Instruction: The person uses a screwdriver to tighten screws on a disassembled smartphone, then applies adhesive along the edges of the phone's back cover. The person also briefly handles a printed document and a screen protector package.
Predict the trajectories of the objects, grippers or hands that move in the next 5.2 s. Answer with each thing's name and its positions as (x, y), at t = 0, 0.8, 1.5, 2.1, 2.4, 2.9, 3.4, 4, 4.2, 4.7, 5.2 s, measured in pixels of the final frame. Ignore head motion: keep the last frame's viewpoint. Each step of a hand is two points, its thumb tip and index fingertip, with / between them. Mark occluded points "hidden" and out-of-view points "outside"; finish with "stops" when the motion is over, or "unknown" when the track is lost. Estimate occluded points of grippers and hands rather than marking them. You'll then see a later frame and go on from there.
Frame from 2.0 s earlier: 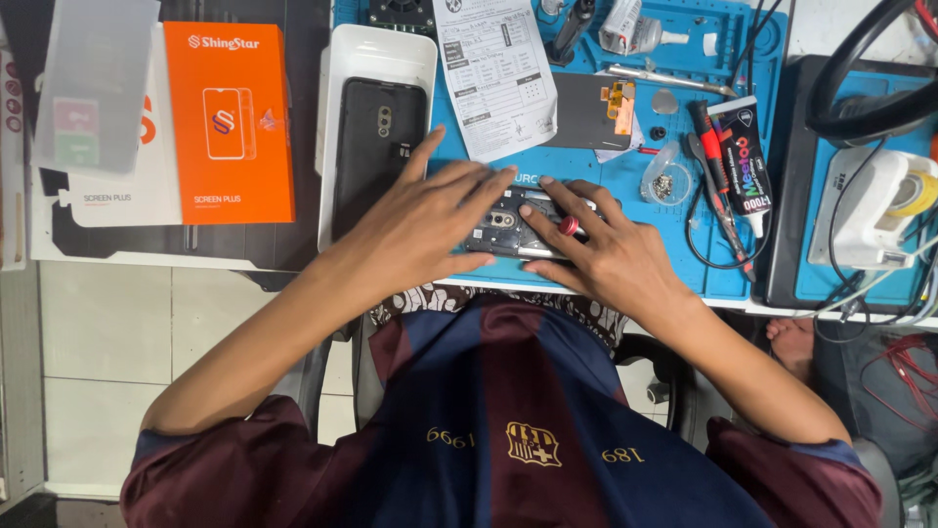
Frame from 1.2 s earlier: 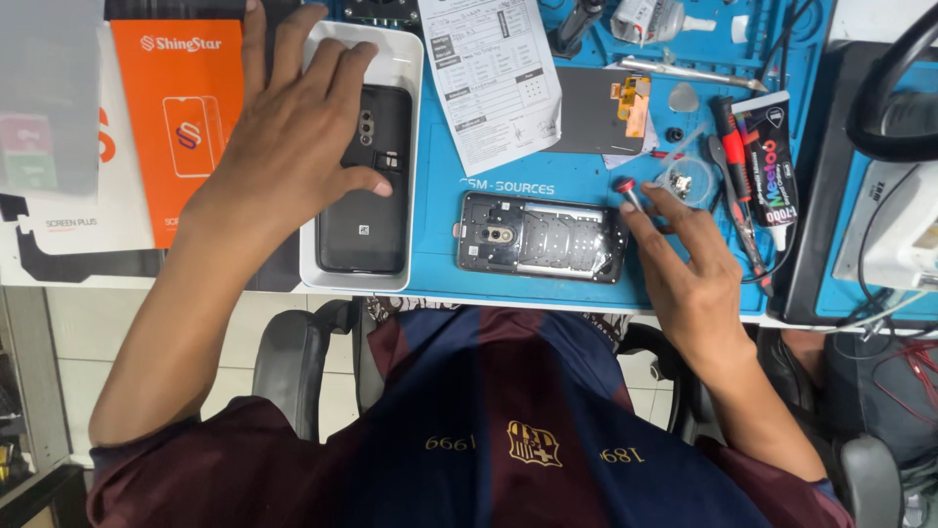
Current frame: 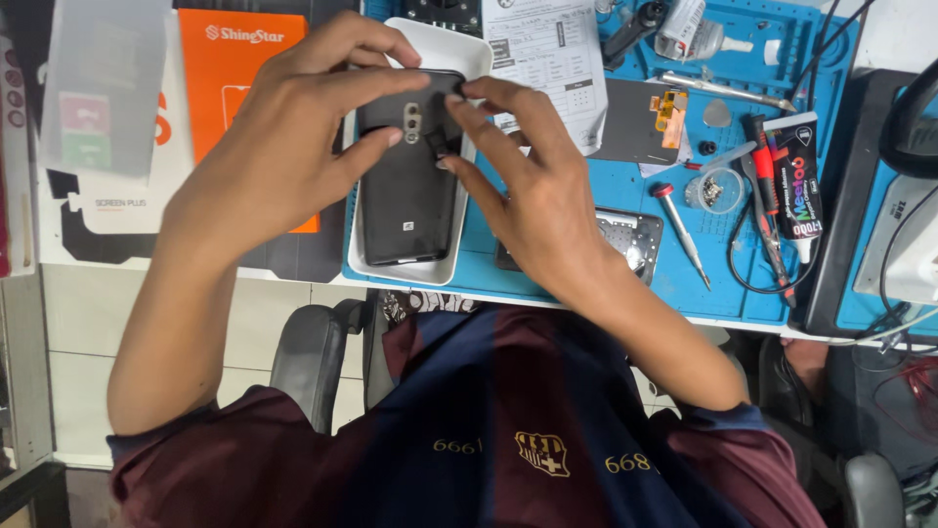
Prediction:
phone back cover, white outside and black inside: (406, 170) (397, 170) (407, 184) (432, 169) (428, 148) (424, 173) (431, 145) (511, 132) (633, 135) (680, 166) (653, 186)
black phone case: (356, 161) (351, 163) (377, 192) (411, 184) (415, 192) (413, 181) (381, 159) (405, 157) (405, 157) (168, 66) (197, 92)
white plastic tray: (416, 153) (416, 153) (416, 153) (416, 153) (416, 153) (416, 153) (416, 153) (401, 159) (398, 153) (163, 64) (181, 94)
left hand: (403, 137)/(427, 84) (357, 89)/(367, 45) (377, 92)/(389, 70) (398, 78)/(397, 64) (412, 139)/(390, 53) (418, 195)/(382, 91) (387, 240)/(356, 148) (437, 244)/(352, 145) (448, 257)/(358, 151) (232, 177)/(68, 35) (301, 203)/(150, 93)
right hand: (451, 163)/(451, 99) (433, 148)/(415, 75) (387, 148)/(417, 102) (436, 134)/(438, 133) (432, 133)/(434, 131) (415, 120)/(419, 124) (433, 73)/(443, 91) (584, 84)/(564, 90) (740, 80)/(711, 96) (755, 176)/(738, 141) (681, 195)/(699, 195)

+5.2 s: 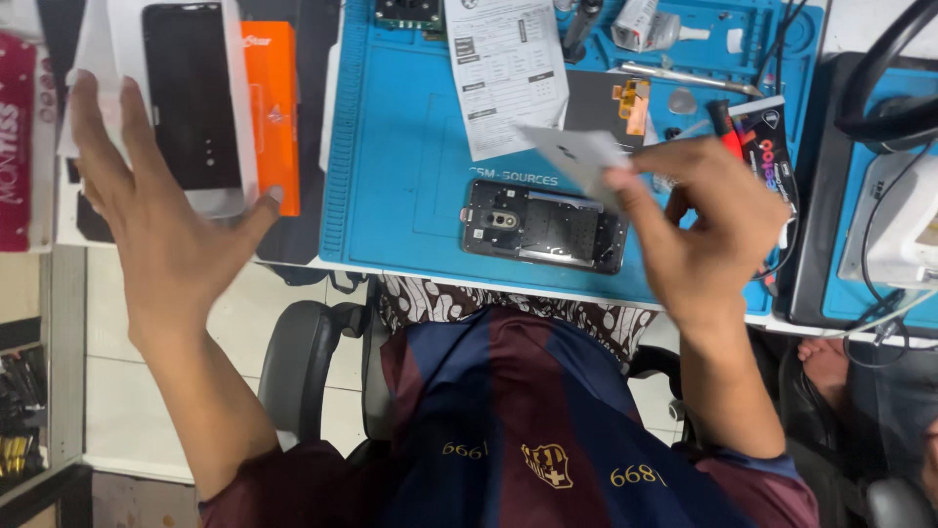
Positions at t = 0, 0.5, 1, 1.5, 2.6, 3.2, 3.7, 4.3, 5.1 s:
opened smartphone body: (544, 227) (504, 227) (543, 226) (503, 177) (520, 157) stops
phone back cover, white outside and black inside: (583, 158) (570, 216) (666, 230) (557, 271) (552, 244) stops
black phone case: (191, 97) (213, 95) stops
white plastic tray: (179, 100) (213, 95) stops
black adhesive tube: (765, 150) (765, 150) (765, 150) (765, 150) (765, 150) (765, 150) (792, 165) (787, 192) (634, 309)
black syringe-like cylinder: (580, 26) (580, 26) (580, 26) (580, 26) (601, 17) (534, 174) (417, 79) (401, 75) (405, 91)
small white tube cap: (785, 235) (785, 235) (785, 235) (785, 235) (785, 235) (785, 235) hidden hidden (529, 325)
left hand: (282, 196)/(145, 91) (502, 301)/(486, 118) (495, 275)/(527, 137) (460, 228)/(475, 86) (509, 283)/(526, 175) (521, 195)/(519, 151) (430, 104)/(407, 76) (418, 104)/(389, 30) (529, 310)/(530, 271)
right hand: (613, 166)/(629, 165) (570, 253)/(574, 245) (664, 266)/(684, 266) (538, 316)/(523, 298) (574, 11)/outside (517, 210)/(631, 99) (789, 200)/(826, 168) (828, 230)/(853, 195) (577, 316)/(597, 282)

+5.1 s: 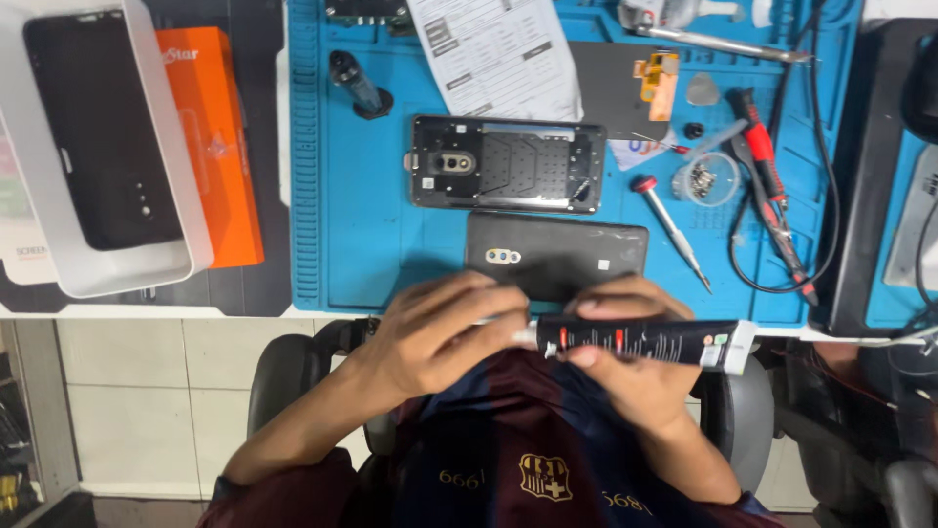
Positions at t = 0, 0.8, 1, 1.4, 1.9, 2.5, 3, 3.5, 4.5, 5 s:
black adhesive tube: (642, 340) (647, 341) (683, 308) (644, 290) (601, 280) (583, 302) (558, 328) (551, 324) (558, 325) (566, 323)
small white tube cap: (523, 336) (503, 310) (430, 261) hidden hidden hidden hidden hidden hidden hidden
left hand: (523, 346)/(522, 308) (503, 306)/(492, 286) (432, 273)/(410, 261) (480, 321)/(454, 231) (487, 328)/(464, 233) (491, 348)/(465, 242) (490, 316)/(468, 244) (490, 318)/(471, 242) (489, 316)/(476, 240) (486, 316)/(479, 240)
right hand: (577, 349)/(598, 306) (576, 352)/(604, 304) (613, 310)/(645, 270) (587, 285)/(614, 252) (550, 280)/(574, 247) (542, 292)/(573, 270) (525, 308)/(553, 297) (523, 306)/(547, 292) (533, 303)/(558, 296) (543, 301)/(568, 297)

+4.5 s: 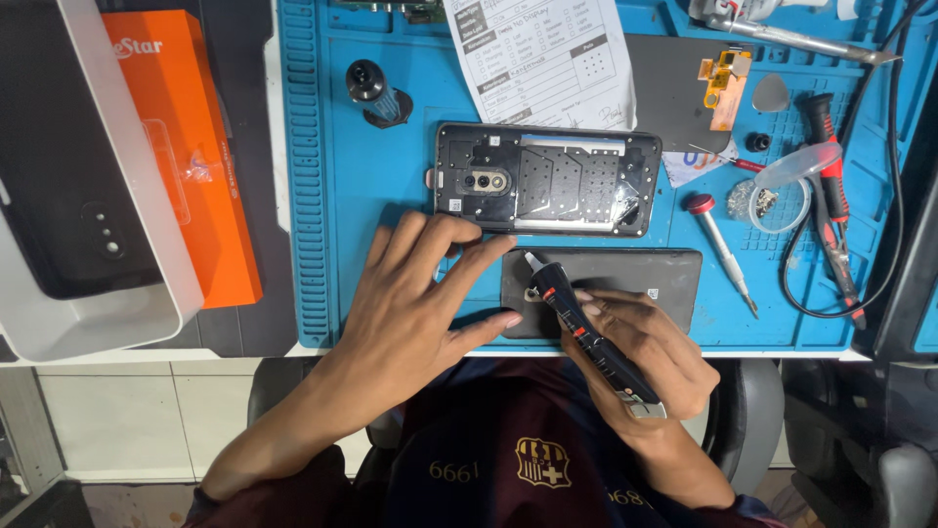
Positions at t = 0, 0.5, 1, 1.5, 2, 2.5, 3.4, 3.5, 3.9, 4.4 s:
black adhesive tube: (592, 337) (601, 335) (610, 336) (619, 336) (630, 340) (643, 340) (668, 342) (671, 342) (686, 342) (697, 344)
right hand: (564, 313)/(594, 309) (574, 310)/(605, 310) (584, 308)/(616, 316) (592, 305)/(624, 317) (601, 309)/(635, 320) (613, 308)/(646, 322) (638, 309)/(668, 326) (640, 309)/(669, 327) (654, 309)/(683, 330) (668, 309)/(697, 328)

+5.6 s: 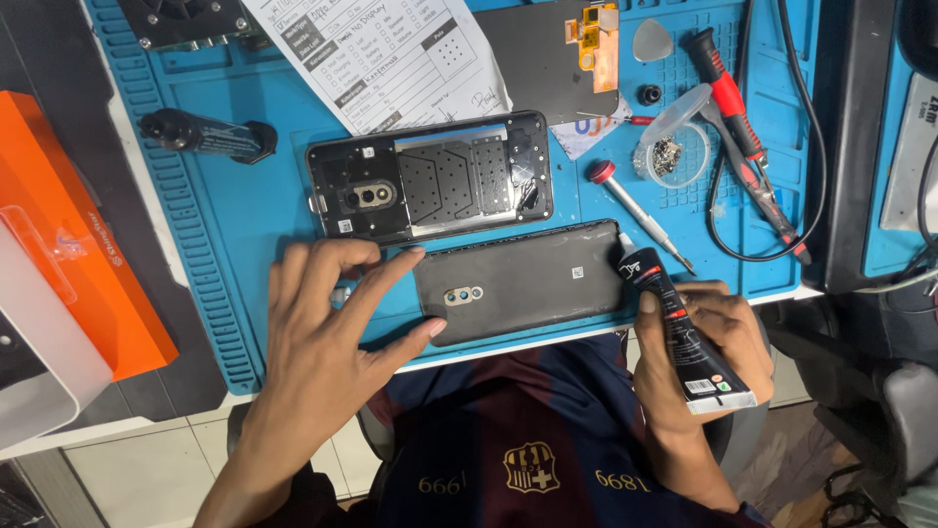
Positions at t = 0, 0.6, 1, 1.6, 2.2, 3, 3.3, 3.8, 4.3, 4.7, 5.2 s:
black adhesive tube: (682, 329) (687, 343) (688, 359) (689, 375) (697, 391) (554, 342) (506, 335) (514, 330) (512, 332) (514, 337) (518, 345)
left hand: (440, 332)/(413, 256) (440, 330)/(414, 255) (441, 331)/(414, 254) (439, 325)/(412, 250) (439, 320)/(413, 246) (445, 341)/(409, 244) (445, 346)/(402, 247) stops
right hand: (646, 288)/(675, 313) (650, 306)/(680, 328) (654, 318)/(678, 341) (654, 334)/(679, 357) (654, 352)/(687, 373) (519, 339)/(547, 305) (470, 315)/(491, 299) (477, 307)/(499, 294) (476, 309)/(497, 300) (475, 313)/(496, 308) (475, 329)/(497, 318)

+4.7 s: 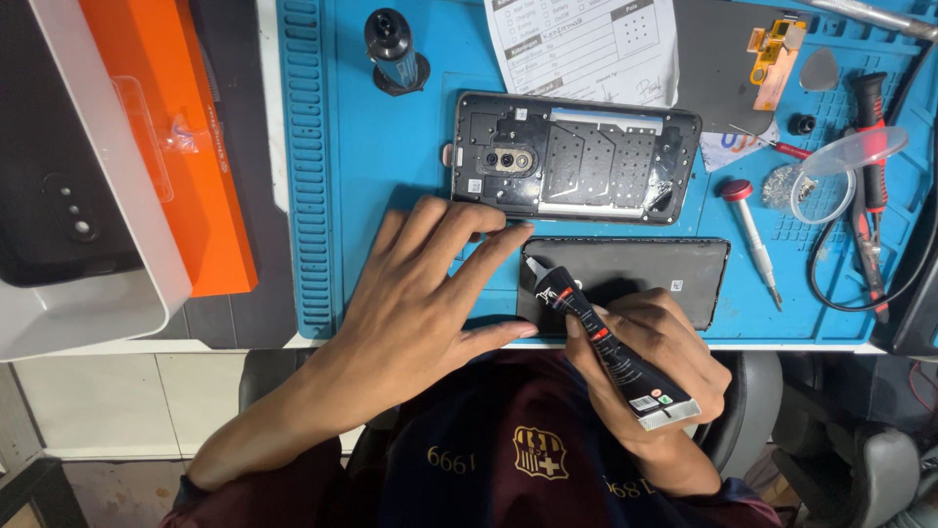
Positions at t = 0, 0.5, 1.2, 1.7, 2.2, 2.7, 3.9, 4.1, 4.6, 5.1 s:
black adhesive tube: (613, 345) (615, 354) (619, 369) (627, 380) (633, 385) (646, 381) (704, 332) (715, 334) (737, 335) (749, 339)
left hand: (531, 343)/(515, 231) (530, 343)/(513, 234) (517, 350)/(517, 239) (515, 356)/(518, 238) (515, 357)/(521, 239) (516, 357)/(521, 241) (500, 353)/(522, 242) stops
right hand: (571, 311)/(601, 312) (567, 327)/(599, 322) (569, 344)/(599, 337) (576, 353)/(602, 355) (580, 364)/(607, 363) (592, 371)/(619, 370) (646, 340)/(676, 335) (656, 340)/(688, 337) (677, 338)/(704, 336) (690, 342)/(725, 343)

